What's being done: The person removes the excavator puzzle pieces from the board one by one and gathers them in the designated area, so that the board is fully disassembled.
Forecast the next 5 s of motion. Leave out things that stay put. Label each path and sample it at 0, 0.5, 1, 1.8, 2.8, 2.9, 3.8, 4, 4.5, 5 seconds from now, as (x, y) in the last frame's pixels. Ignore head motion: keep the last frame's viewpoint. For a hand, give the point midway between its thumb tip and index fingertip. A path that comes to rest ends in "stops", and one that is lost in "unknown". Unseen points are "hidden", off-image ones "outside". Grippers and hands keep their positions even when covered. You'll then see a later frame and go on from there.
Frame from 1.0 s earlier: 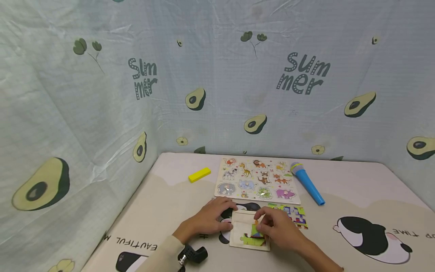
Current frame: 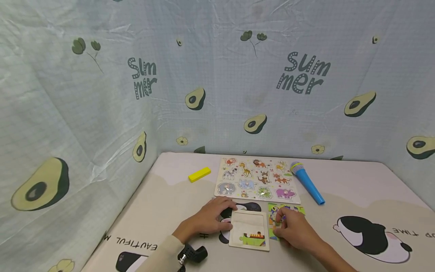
green edge puzzle piece with dark patch: (247, 240) (247, 240) (247, 240) (247, 240) (246, 240) (246, 239) (252, 239) (254, 239) (260, 238) (283, 229)
right hand: (272, 227) (273, 227) (274, 226) (250, 235) (246, 240) (246, 240) (252, 237) (254, 237) (262, 232) (277, 229)

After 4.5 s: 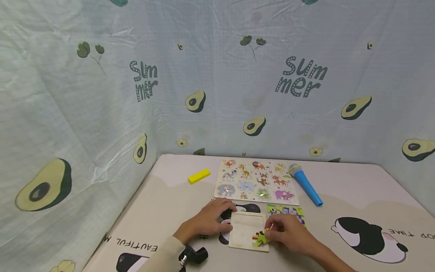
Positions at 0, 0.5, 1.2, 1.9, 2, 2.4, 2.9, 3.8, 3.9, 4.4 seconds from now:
green edge puzzle piece with dark patch: (260, 239) (282, 229) (286, 235) (285, 235) (285, 236) (284, 235) (284, 236) hidden hidden hidden
right hand: (261, 232) (276, 230) (287, 234) (289, 235) (289, 235) (289, 235) (289, 236) (255, 237) stops

